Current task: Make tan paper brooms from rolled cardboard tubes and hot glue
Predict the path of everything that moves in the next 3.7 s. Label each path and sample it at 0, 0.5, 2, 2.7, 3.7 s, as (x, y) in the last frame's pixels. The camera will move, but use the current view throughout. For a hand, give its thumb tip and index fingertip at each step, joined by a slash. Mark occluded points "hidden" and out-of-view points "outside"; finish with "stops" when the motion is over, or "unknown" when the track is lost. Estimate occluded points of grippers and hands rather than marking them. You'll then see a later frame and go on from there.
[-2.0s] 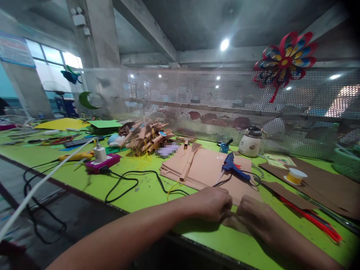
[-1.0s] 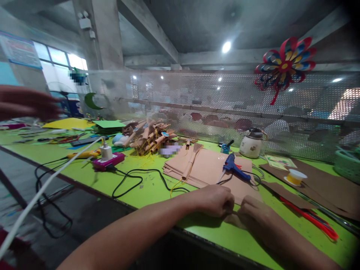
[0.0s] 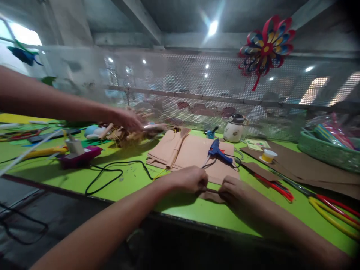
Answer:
left hand: (203, 192)/(204, 192) (199, 188)/(202, 190) (203, 190)/(201, 193) (204, 190)/(202, 194) (200, 196)/(200, 198)
right hand: (223, 195)/(223, 202) (224, 194)/(223, 199) (225, 199)/(223, 199) (228, 198)/(228, 201) (231, 202)/(230, 205)

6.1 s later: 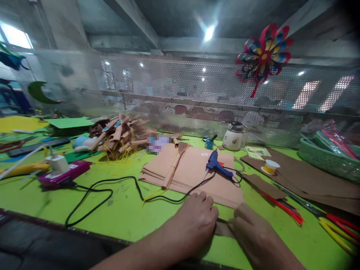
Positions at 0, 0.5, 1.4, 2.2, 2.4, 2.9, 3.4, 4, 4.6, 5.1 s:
folded brown paper strip: (223, 228) (233, 219) (225, 222) (226, 221) (231, 218) (231, 220) (229, 216) (227, 219) (229, 218) (229, 220)
left hand: (211, 220)/(212, 221) (236, 209)/(223, 213) (226, 216)/(216, 223) (235, 216)/(224, 223) (232, 214)/(224, 218) (228, 217)/(215, 219) (224, 214)/(218, 212) (225, 217)/(213, 219) (227, 213)/(221, 213) (227, 217)/(217, 216)

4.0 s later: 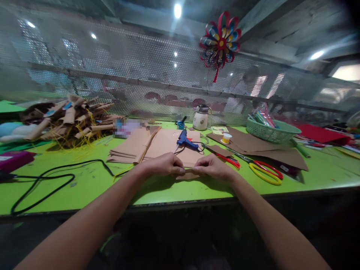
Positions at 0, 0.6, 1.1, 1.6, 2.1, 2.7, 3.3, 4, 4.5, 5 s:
folded brown paper strip: (188, 175) (190, 175) (190, 176) (190, 177) (187, 179) (185, 176) (188, 185) (184, 184) stops
left hand: (186, 174)/(179, 178) (189, 171)/(185, 174) (188, 173)/(182, 176) (187, 175)/(182, 178) (177, 177)/(179, 179) (174, 172)/(173, 174) (177, 188)/(180, 189) (181, 185)/(180, 190) (179, 184)/(181, 186) (175, 184)/(178, 185)
right hand: (194, 172)/(200, 177) (191, 170)/(194, 176) (195, 173)/(200, 179) (193, 174)/(195, 177) (195, 177)/(197, 181) (196, 174)/(195, 177) (199, 188)/(189, 189) (190, 186)/(186, 189) (189, 185)/(186, 187) (192, 185)/(190, 186)

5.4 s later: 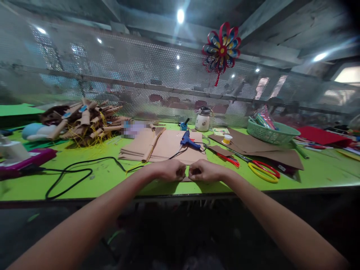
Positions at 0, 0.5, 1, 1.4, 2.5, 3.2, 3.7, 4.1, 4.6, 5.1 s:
left hand: (180, 179)/(180, 179) (182, 179)/(183, 180) (181, 180)/(192, 180) (175, 182)/(195, 178) (165, 189)/(180, 184) (160, 188)/(176, 183) (180, 181)/(178, 183) (181, 175)/(180, 179) (184, 177)/(183, 179) (185, 177)/(183, 179)
right hand: (194, 179)/(192, 181) (192, 180)/(191, 180) (196, 178)/(192, 178) (197, 182)/(189, 181) (204, 186)/(197, 187) (206, 184)/(201, 188) (197, 184)/(197, 185) (198, 175)/(198, 180) (192, 176)/(190, 181) (189, 177)/(189, 179)

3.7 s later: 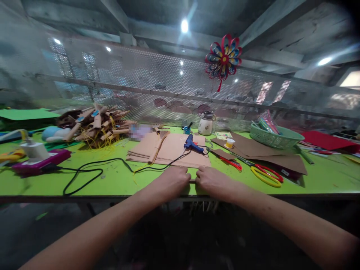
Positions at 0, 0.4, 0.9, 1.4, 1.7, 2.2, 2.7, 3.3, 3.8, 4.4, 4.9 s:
left hand: (184, 181)/(182, 183) (185, 176)/(184, 180) (188, 178)/(187, 181) (189, 178)/(187, 180) (182, 178)/(181, 180) (184, 178)/(182, 180) (179, 180)/(182, 185) (178, 183)/(181, 187) (174, 184)/(182, 188) (186, 177)/(182, 181) (188, 181)/(185, 182)
right hand: (200, 185)/(201, 186) (201, 177)/(201, 182) (195, 178)/(194, 182) (193, 179)/(192, 180) (196, 178)/(196, 181) (197, 179)/(198, 181) (199, 179)/(200, 183) (204, 182)/(200, 185) (205, 184)/(202, 186) (207, 187)/(198, 186) (203, 181)/(197, 176)

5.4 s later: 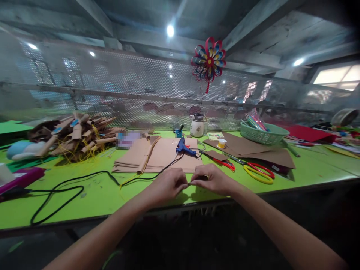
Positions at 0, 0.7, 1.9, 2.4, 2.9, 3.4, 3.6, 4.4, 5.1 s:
folded brown paper strip: (189, 184) (187, 173) (162, 151) (167, 156) stops
small brown paper sheet: (215, 156) (215, 156) (215, 156) (213, 152) (196, 158) (183, 180) stops
left hand: (187, 185)/(185, 187) (184, 174)/(184, 177) (165, 153)/(163, 149) (159, 150)/(158, 142) (176, 156)/(178, 151) (183, 172)/(183, 172) (182, 171)/(183, 168) (178, 170)/(176, 171) (175, 172)/(179, 166)
right hand: (191, 183)/(192, 184) (191, 174)/(189, 175) (209, 153)/(207, 154) (213, 157)/(218, 160) (209, 159)/(205, 159) (196, 171)/(199, 175) (197, 172)/(199, 175) (196, 169)/(194, 172) (201, 171)/(200, 162)

